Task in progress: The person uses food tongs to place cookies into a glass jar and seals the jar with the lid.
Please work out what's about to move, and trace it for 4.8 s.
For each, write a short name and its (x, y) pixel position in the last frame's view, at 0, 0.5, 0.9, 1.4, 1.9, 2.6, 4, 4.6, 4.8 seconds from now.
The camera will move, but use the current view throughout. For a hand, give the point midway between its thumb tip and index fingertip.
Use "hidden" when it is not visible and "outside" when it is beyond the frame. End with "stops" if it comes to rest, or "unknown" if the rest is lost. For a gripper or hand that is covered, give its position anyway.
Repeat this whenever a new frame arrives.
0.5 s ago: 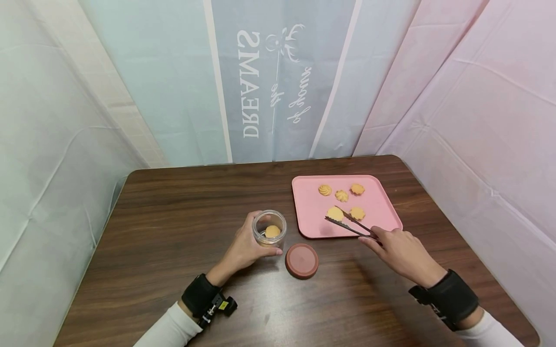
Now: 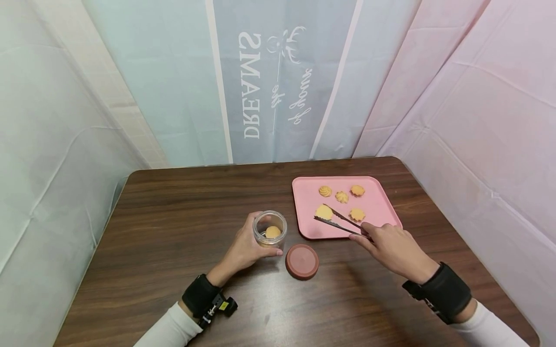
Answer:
metal food tongs: (345, 225) (332, 223) (321, 225) (302, 227) (297, 227) (302, 224) (333, 220) (348, 220) (351, 220)
round ridged butter cookie: (324, 213) (311, 213) (299, 213) (278, 220) (273, 232) stops
right hand: (366, 243) (353, 241) (343, 242) (325, 244) (320, 244) (322, 240) (352, 237) (367, 240) (371, 240)

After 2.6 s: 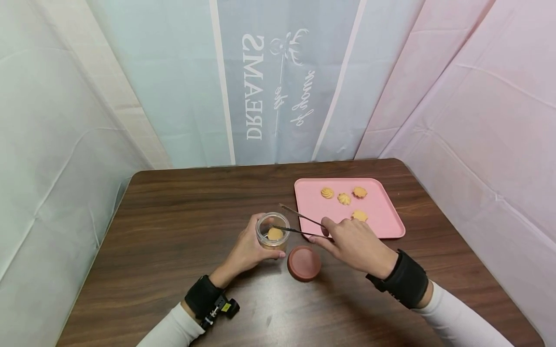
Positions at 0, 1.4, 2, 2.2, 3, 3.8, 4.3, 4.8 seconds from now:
metal food tongs: (304, 225) (335, 222) (350, 222) (353, 221) (364, 223) (373, 225) stops
right hand: (324, 241) (354, 239) (370, 241) (373, 242) (384, 244) (394, 246) stops

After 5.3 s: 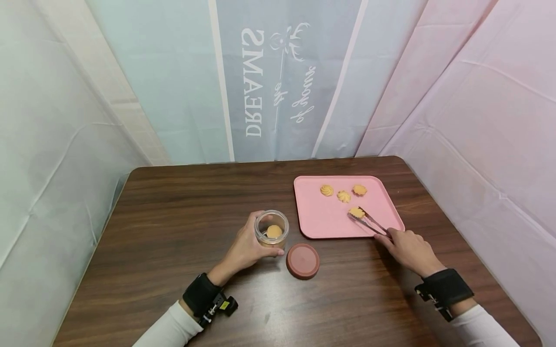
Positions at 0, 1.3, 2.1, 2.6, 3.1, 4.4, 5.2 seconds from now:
metal food tongs: (372, 223) (370, 221) (365, 219) (362, 216) (357, 214) (313, 225) (297, 229)
flower-shaped butter cookie: (357, 213) (356, 210) (350, 208) (346, 205) (339, 203) (287, 215) (273, 222)
right hand: (390, 243) (390, 241) (385, 239) (383, 237) (379, 235) (335, 242) (320, 246)

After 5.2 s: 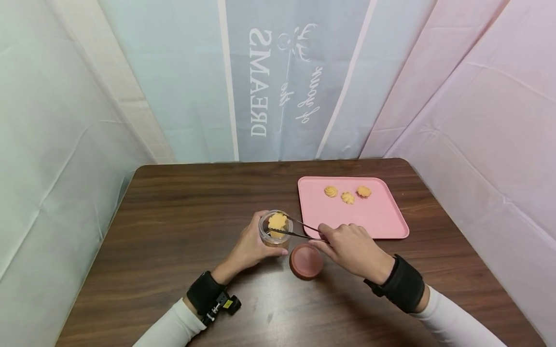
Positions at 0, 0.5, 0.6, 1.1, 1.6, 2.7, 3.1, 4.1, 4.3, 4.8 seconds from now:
metal food tongs: (301, 229) (301, 232) (301, 231) (308, 223) (319, 214) (347, 204) (357, 201) (368, 200) (371, 200) (376, 199)
right hand: (324, 246) (322, 248) (322, 248) (329, 240) (340, 233) (366, 223) (374, 221) (388, 220) (390, 220) (394, 219)

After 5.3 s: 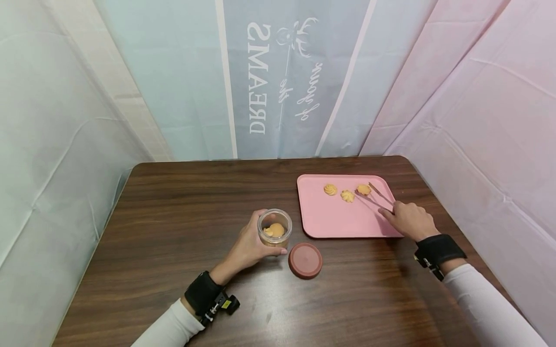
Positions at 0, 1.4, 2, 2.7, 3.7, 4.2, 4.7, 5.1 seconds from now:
metal food tongs: (377, 199) (376, 198) (376, 198) (371, 197) (359, 196) (349, 198) (337, 206) (328, 214)
scalloped golden butter cookie: (364, 190) (363, 189) (363, 188) (357, 187) (342, 185) (332, 188) (317, 196) (306, 204)
right hand: (396, 218) (394, 214) (394, 214) (388, 214) (379, 216) (371, 219) (362, 228) (354, 235)

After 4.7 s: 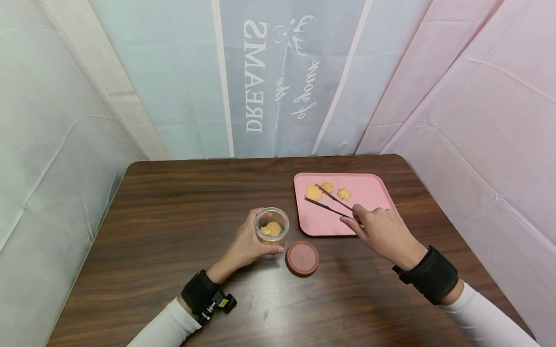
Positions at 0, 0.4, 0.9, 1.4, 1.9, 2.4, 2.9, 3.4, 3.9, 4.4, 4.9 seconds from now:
metal food tongs: (334, 204) (325, 212) (312, 221) (303, 227) (299, 226) (308, 220) (316, 213) (326, 210) (336, 206) (343, 205) (351, 205)
scalloped golden butter cookie: (314, 194) (303, 202) (288, 212) (279, 219) (274, 228) stops
right hand: (359, 225) (351, 232) (336, 240) (328, 245) (325, 244) (329, 237) (338, 233) (346, 229) (356, 226) (363, 225) (371, 226)

